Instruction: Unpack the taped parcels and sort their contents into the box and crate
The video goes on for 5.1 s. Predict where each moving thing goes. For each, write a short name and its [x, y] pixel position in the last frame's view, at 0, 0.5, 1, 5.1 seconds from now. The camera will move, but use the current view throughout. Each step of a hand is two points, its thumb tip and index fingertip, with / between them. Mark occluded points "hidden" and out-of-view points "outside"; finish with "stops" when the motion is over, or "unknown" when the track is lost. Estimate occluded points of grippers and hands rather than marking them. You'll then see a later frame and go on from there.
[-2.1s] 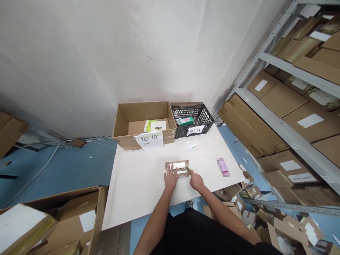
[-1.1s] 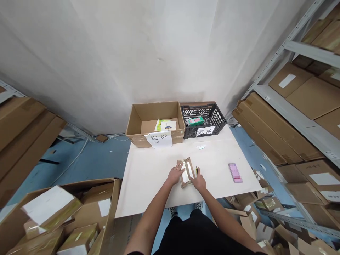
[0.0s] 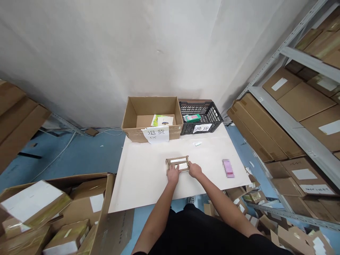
black and yellow utility knife: [189, 164] [190, 169] [193, 173] [207, 165]
left hand: [180, 170]/[179, 165] [180, 172]/[178, 167] [179, 171]/[178, 166] [165, 168]/[166, 170]
right hand: [192, 171]/[188, 165] [193, 175]/[190, 168] [195, 177]/[192, 170] [179, 164]/[178, 161]

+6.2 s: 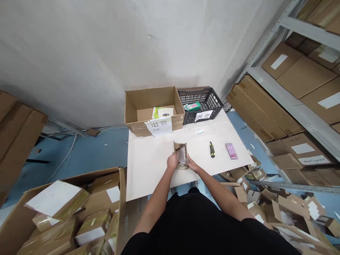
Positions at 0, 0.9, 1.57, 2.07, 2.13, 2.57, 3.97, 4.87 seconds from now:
black and yellow utility knife: [212, 149] [213, 147] [201, 154] [195, 162] [197, 162] [210, 153] [212, 151] [212, 151]
left hand: [175, 155]/[175, 155] [175, 164]/[165, 157] [180, 153]/[182, 150] [179, 153]/[181, 149] [179, 153]/[181, 149] [174, 150]/[171, 152] [171, 166]/[173, 165] [169, 167]/[169, 165]
right hand: [184, 163]/[186, 151] [212, 152]/[214, 150] [200, 158]/[198, 154] [195, 165]/[193, 161] [196, 165]/[195, 161] [212, 153]/[213, 154] [175, 159]/[177, 152] [178, 161]/[179, 149]

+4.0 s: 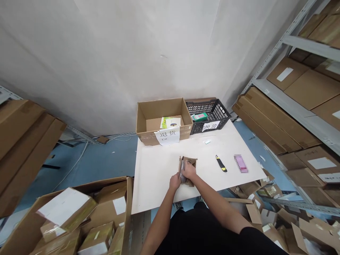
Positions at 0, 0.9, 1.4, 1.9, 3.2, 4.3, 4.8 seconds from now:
small taped cardboard parcel with split label: [188, 171] [186, 169] [157, 170] [154, 171] stops
clear plastic wrapping bag: [184, 167] [183, 166] [187, 164] [189, 165] [178, 163] [178, 153] [178, 153]
flat pink product packet: hidden hidden [187, 166] [189, 165] [195, 165] [197, 159] [195, 144]
left hand: [178, 177]/[180, 176] [177, 177]/[177, 175] [154, 179]/[150, 171] [184, 177]/[187, 170] [180, 170]/[177, 166] [196, 160]/[194, 155] [193, 147]/[191, 142]
right hand: [182, 169]/[184, 162] [186, 172]/[187, 159] [196, 166]/[200, 159] [200, 165]/[201, 162] [211, 170]/[209, 161] [201, 159]/[200, 154] [204, 146]/[203, 142]

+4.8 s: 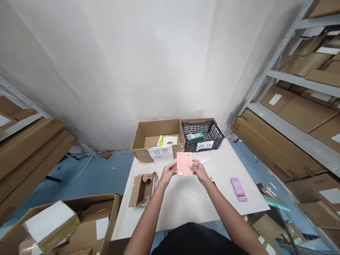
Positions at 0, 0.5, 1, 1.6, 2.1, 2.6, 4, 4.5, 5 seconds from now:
small taped cardboard parcel with split label: [143, 190] [143, 190] [143, 190] [143, 190] [143, 190] [143, 190] [153, 192] [163, 181] [230, 166]
clear plastic wrapping bag: [169, 172] [169, 172] [169, 172] [169, 172] [169, 172] [169, 172] hidden [164, 183] [227, 168]
flat pink product packet: [184, 164] [179, 160] [182, 159] [178, 150] [173, 142] stops
left hand: [178, 166]/[179, 161] [181, 165]/[180, 158] [179, 162]/[174, 156] [175, 152]/[172, 149] [165, 147]/[166, 143] [172, 189]/[171, 180] [149, 207]/[150, 206] [156, 201]/[160, 197] [220, 179]/[223, 177]
right hand: [189, 166]/[191, 162] [183, 168]/[181, 160] [187, 162]/[186, 157] [185, 150]/[185, 147] [186, 145]/[187, 142] [197, 196]/[196, 189] unknown

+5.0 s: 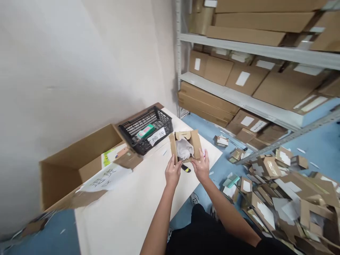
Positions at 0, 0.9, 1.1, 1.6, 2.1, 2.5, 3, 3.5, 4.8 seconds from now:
taped cardboard parcel with wide white label: outside outside outside outside outside outside outside outside [151, 181]
left hand: [180, 165]/[183, 162] [195, 148]/[194, 138] [165, 166]/[161, 155] outside outside outside outside outside [146, 195]/[139, 187]
right hand: [193, 162]/[191, 160] [213, 138]/[212, 132] [179, 151]/[175, 142] outside outside outside outside outside [165, 184]/[167, 186]

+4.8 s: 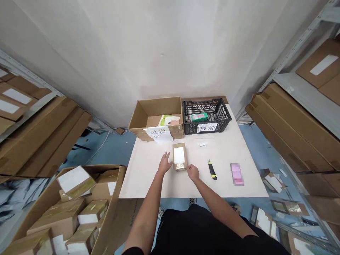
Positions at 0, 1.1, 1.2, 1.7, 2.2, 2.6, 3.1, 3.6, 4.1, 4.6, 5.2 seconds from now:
black and yellow utility knife: [212, 170] [195, 152] [185, 150] [180, 155] [182, 160] [191, 175] [194, 152] [198, 165] [195, 164] [198, 169] [189, 147]
left hand: [172, 163]/[170, 153] [181, 168]/[180, 151] [181, 168]/[180, 151] [181, 168]/[181, 152] [180, 168]/[180, 153] [181, 166]/[181, 152] [179, 167]/[175, 161] [180, 164]/[181, 155] [180, 164]/[181, 155] [180, 164]/[181, 156] [172, 168]/[174, 164]
right hand: [188, 167]/[187, 170] [195, 157]/[197, 149] [186, 153]/[186, 145] [182, 157]/[181, 151] [181, 167]/[183, 158] [192, 182]/[191, 174] [189, 155]/[197, 150] [195, 160]/[195, 159] [192, 158]/[193, 159] [194, 166]/[194, 165] [182, 148]/[190, 147]

